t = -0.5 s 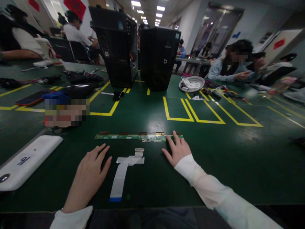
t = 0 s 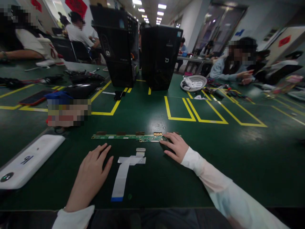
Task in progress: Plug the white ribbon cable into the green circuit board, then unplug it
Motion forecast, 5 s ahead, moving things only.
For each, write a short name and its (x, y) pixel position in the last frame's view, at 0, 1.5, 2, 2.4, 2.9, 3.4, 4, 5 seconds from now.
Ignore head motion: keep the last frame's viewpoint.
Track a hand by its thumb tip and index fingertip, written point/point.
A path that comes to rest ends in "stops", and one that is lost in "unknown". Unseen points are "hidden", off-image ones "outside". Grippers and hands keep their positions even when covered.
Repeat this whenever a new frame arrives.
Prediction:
white ribbon cable: (123, 170) (130, 166) (144, 160) (143, 160) (143, 161) (143, 161) (143, 160) (142, 158)
left hand: (112, 158)/(109, 146) (148, 168)/(152, 154) (156, 160)/(158, 148) (154, 158)/(157, 147) (154, 160)/(157, 147) (154, 159)/(157, 147) (155, 158)/(159, 146) (152, 151)/(155, 142)

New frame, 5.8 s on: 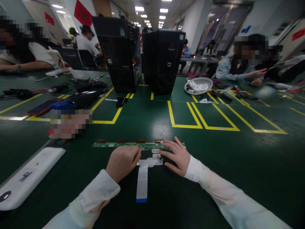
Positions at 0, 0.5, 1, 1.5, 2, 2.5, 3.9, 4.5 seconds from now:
long green circuit board: (139, 145) (140, 144) (140, 154) (202, 159) (238, 159) (251, 156) (267, 154) (267, 154)
white ribbon cable: (144, 172) (144, 172) (146, 171) (204, 177) (224, 164) (225, 149) (206, 136) (133, 164)
left hand: (140, 150)/(136, 156) (142, 152)/(139, 157) (143, 155)/(139, 159) (97, 178)/(96, 172) (101, 173)/(99, 166) (102, 172)/(100, 164) stops
right hand: (165, 164)/(158, 153) (161, 174)/(154, 158) (162, 172)/(156, 156) (223, 179)/(213, 166) (244, 183)/(241, 167) (236, 164)/(242, 158) (218, 140)/(216, 136) (152, 172)/(147, 154)

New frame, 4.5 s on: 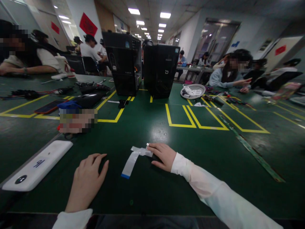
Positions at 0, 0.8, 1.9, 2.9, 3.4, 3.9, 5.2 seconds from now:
long green circuit board: (244, 142) (244, 142) (239, 144) (232, 143) (219, 141) (206, 138) (140, 133)
white ribbon cable: (134, 157) (127, 175) stops
right hand: (151, 164)/(146, 148) (158, 157)/(155, 141) (240, 151)/(252, 151) (273, 155)/(275, 153) unknown

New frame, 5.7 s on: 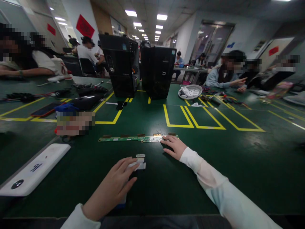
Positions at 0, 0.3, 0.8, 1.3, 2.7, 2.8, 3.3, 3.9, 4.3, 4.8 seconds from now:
long green circuit board: (139, 139) (140, 139) (142, 134) (142, 134) (143, 136) (142, 136) (142, 138) (142, 138) (147, 141) (200, 147)
white ribbon cable: (126, 176) (132, 174) (146, 160) (146, 158) (146, 160) (145, 160) (145, 157) (145, 157) (152, 159) (200, 166)
left hand: (134, 177)/(141, 164) (149, 176)/(151, 159) (160, 164)/(159, 149) (162, 165)/(159, 148) (153, 151)/(154, 149) (152, 150)/(154, 149) (131, 156)/(131, 149) (120, 165)/(118, 155) stops
right hand: (163, 150)/(160, 142) (164, 151)/(161, 142) (164, 151)/(161, 141) (164, 150)/(160, 142) (165, 151)/(161, 141) (165, 150)/(161, 142) (165, 150)/(160, 141) (157, 159)/(152, 147) (163, 160)/(159, 149) (215, 172)/(208, 159)

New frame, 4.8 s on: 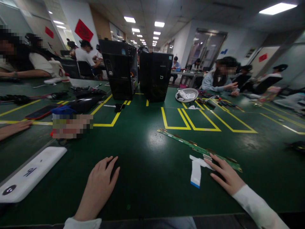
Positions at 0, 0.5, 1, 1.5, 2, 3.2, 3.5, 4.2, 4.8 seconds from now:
long green circuit board: (196, 148) (223, 158) (235, 155) (237, 144) (239, 147) (239, 147) (239, 147) (240, 148) (241, 150)
white ribbon cable: (197, 167) (210, 161) (217, 151) (222, 143) (222, 147) (134, 174) stops
right hand: (212, 173)/(204, 161) (222, 176)/(223, 165) (224, 162)/(231, 160) (230, 150)/(235, 150) (230, 151)/(234, 151) (152, 177)/(145, 164) (156, 170)/(149, 157) (242, 159)/(257, 161) (243, 161)/(253, 162)

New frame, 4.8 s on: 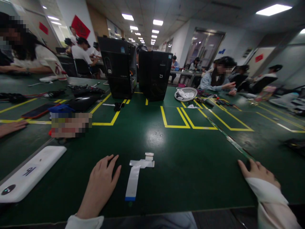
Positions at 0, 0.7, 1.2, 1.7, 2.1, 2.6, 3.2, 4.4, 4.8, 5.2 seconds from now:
long green circuit board: (238, 147) (237, 146) (210, 141) (188, 137) (161, 135) (141, 135) (143, 135) (146, 132) stops
white ribbon cable: (135, 173) (135, 173) (135, 173) (135, 173) (135, 173) (135, 173) (135, 173) (148, 162) (147, 157) (147, 156)
left hand: (119, 167)/(117, 156) (120, 167)/(117, 156) (119, 166)/(116, 156) (119, 167)/(116, 156) (119, 166)/(116, 156) (119, 166)/(116, 156) (119, 166)/(116, 155) (164, 160)/(162, 148) (164, 159)/(160, 147) (164, 158)/(160, 146)
right hand: (241, 158)/(250, 159) (260, 165)/(274, 169) unknown

